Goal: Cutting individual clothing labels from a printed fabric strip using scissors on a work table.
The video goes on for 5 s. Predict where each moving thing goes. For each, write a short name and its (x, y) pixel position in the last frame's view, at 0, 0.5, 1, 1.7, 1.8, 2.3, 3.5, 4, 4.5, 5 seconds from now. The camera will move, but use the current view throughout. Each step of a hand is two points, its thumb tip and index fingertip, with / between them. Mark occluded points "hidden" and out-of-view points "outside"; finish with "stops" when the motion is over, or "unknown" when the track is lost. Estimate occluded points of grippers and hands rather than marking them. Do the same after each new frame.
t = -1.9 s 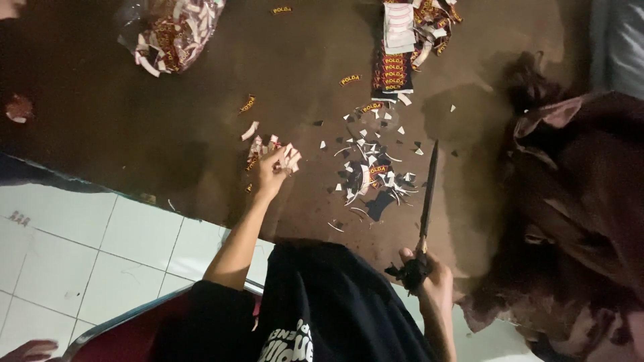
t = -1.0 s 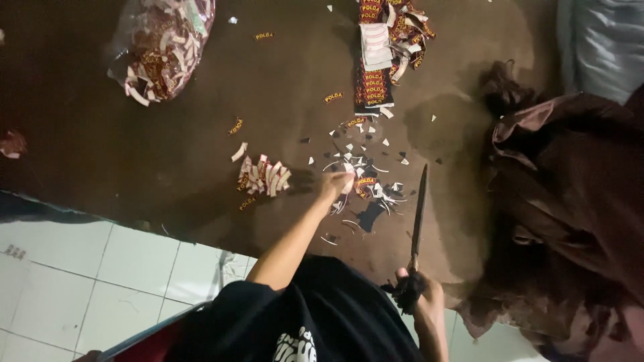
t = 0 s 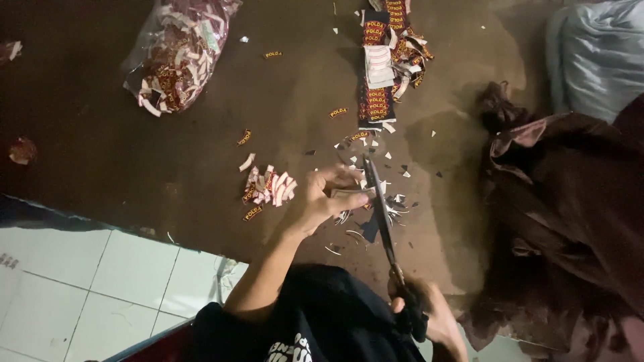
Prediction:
small curved POLDA label: (349, 194) (364, 178) (360, 180) (356, 182) (356, 181) (357, 175) (374, 180) (371, 159) (363, 164) (368, 165)
left hand: (365, 201)/(367, 183) (368, 193)/(371, 182) (375, 198)/(377, 192) (373, 200)/(377, 192) (372, 197)/(374, 193) (369, 190)/(375, 179) (366, 200)/(369, 190) (359, 189)/(364, 191) (361, 189)/(362, 193) (363, 192)/(366, 184)
right hand: (391, 297)/(398, 303) (380, 295)/(391, 298) (392, 304)/(393, 301) (388, 297)/(394, 301) (387, 298)/(394, 301) (391, 284)/(397, 297) (385, 286)/(395, 297) (396, 301)/(396, 301) (382, 292)/(394, 297) (383, 290)/(396, 296)

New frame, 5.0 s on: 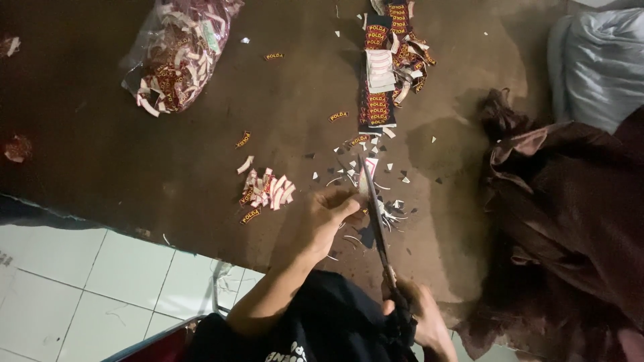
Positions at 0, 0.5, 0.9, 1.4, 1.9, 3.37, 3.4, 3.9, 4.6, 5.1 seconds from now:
large black-handled scissors: (383, 255) (386, 251) (389, 252) (390, 251) (392, 251) (393, 251) (393, 251) (396, 247) (398, 259) (397, 258)
small curved POLDA label: (367, 178) (372, 186) (374, 187) (375, 193) (377, 201) (385, 215) (385, 216) (388, 219) (381, 200) (378, 203)
left hand: (362, 200)/(365, 192) (369, 206)/(371, 202) (371, 208)/(376, 206) (368, 206)/(375, 204) (375, 207)/(381, 204) (379, 202)/(386, 201) (379, 203)/(385, 200) (381, 204)/(388, 199) (379, 201)/(385, 197) (381, 204)/(386, 203)
right hand: (380, 300)/(393, 305) (384, 299)/(389, 298) (380, 291)/(391, 298) (384, 299)/(396, 300) (383, 299)/(393, 298) (397, 304)/(396, 299) (397, 305)/(396, 299) (380, 286)/(398, 291) (406, 313)/(405, 308) (397, 306)/(405, 312)

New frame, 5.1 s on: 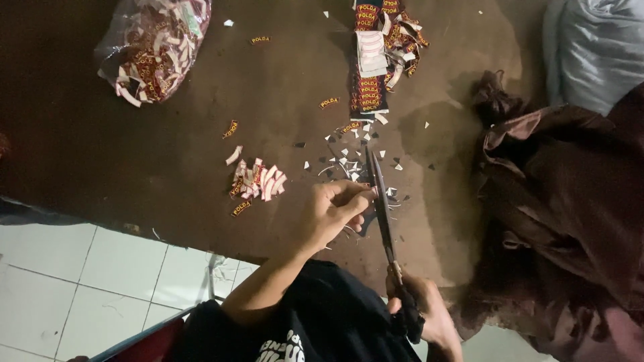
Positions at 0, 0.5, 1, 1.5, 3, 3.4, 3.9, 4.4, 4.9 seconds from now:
small curved POLDA label: (369, 196) (367, 196) (361, 194) (367, 202) (372, 207) (370, 205) (366, 198) (357, 193) (344, 184)
left hand: (372, 197)/(377, 196) (368, 198)/(376, 193) (365, 194)/(370, 185) (364, 192)/(369, 187) (368, 194)/(371, 190) (366, 197)/(362, 185) (360, 194)/(334, 176) (353, 195)/(355, 187) (347, 197)/(340, 195)
right hand: (390, 298)/(398, 302) (385, 293)/(397, 299) (388, 296)/(390, 292) (382, 298)/(387, 291) (374, 284)/(384, 286) (396, 306)/(392, 296) (380, 295)/(390, 296) (382, 284)/(385, 290) (379, 280)/(383, 291)

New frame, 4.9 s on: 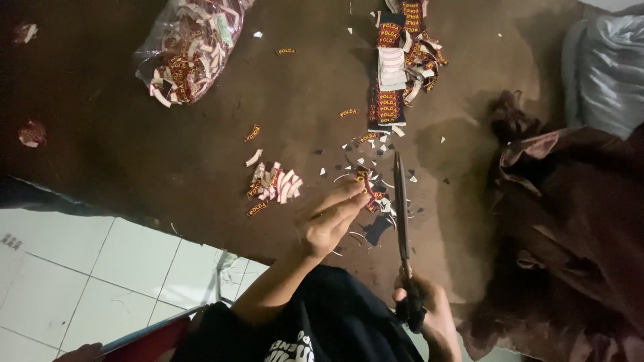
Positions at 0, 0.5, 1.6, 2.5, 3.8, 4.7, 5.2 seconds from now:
large black-handled scissors: (404, 249) (401, 251) (415, 260) (401, 262) (417, 254) (402, 262) (397, 260)
small curved POLDA label: (366, 185) (283, 179) hidden hidden hidden hidden hidden
small curved POLDA label: hidden (374, 195) (380, 186) (392, 199) (394, 201) (380, 180) (382, 196)
left hand: (368, 198)/(363, 194) (290, 176)/(281, 160) (375, 187)/(377, 173) (388, 207)/(390, 212) (388, 203)/(396, 200) (374, 191)/(382, 193) (380, 200)/(383, 198)
right hand: (393, 284)/(396, 296) (391, 284)/(392, 296) (402, 286)/(399, 303) (405, 314)/(406, 314) (404, 290)/(412, 307) (408, 312)/(398, 310) (397, 308)/(401, 313)

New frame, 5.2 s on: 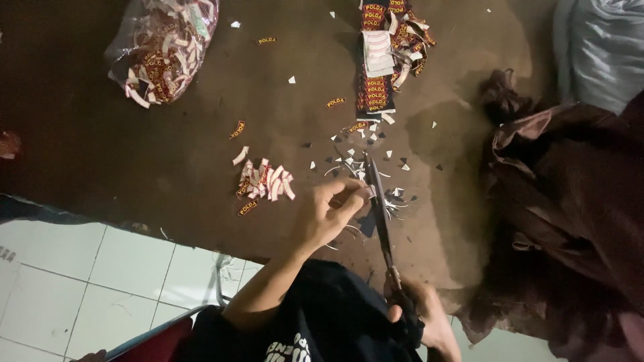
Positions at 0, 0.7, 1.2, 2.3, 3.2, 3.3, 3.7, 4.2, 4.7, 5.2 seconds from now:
large black-handled scissors: (388, 253) (388, 254) (391, 251) (393, 256) (387, 248) (387, 248) (389, 247) stops
small curved POLDA label: (365, 193) (365, 196) (367, 197) (359, 171) (369, 169) (370, 169) (369, 170) (375, 177) (376, 182) (374, 188)
left hand: (366, 195)/(370, 192) (367, 198)/(372, 195) (369, 195)/(374, 195) (354, 186)/(351, 173) (363, 190)/(353, 165) (362, 190)/(353, 165) (361, 190)/(349, 167) (362, 197)/(343, 175) (367, 200)/(351, 187) (370, 196)/(372, 187)
right hand: (390, 304)/(396, 306) (388, 305)/(398, 308) (387, 292)/(396, 303) (402, 310)/(399, 305) (387, 297)/(397, 302) (386, 296)/(397, 300) (384, 288)/(395, 297) (385, 287)/(395, 292) (384, 286)/(391, 287) (385, 290)/(397, 295)

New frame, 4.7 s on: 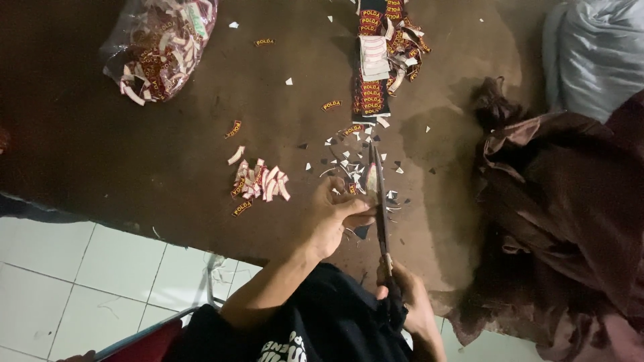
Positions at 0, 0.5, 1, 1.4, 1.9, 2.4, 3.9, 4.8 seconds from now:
small curved POLDA label: (372, 184) (371, 190) (374, 197) (377, 203) (375, 203) (379, 209) (367, 186) (356, 171)
left hand: (364, 202)/(348, 188) (367, 197)/(369, 189) (371, 199)/(378, 191) (374, 202)/(380, 193) (370, 203)/(378, 196) (370, 195)/(376, 190) (362, 194)/(358, 185) (356, 192)/(360, 178)

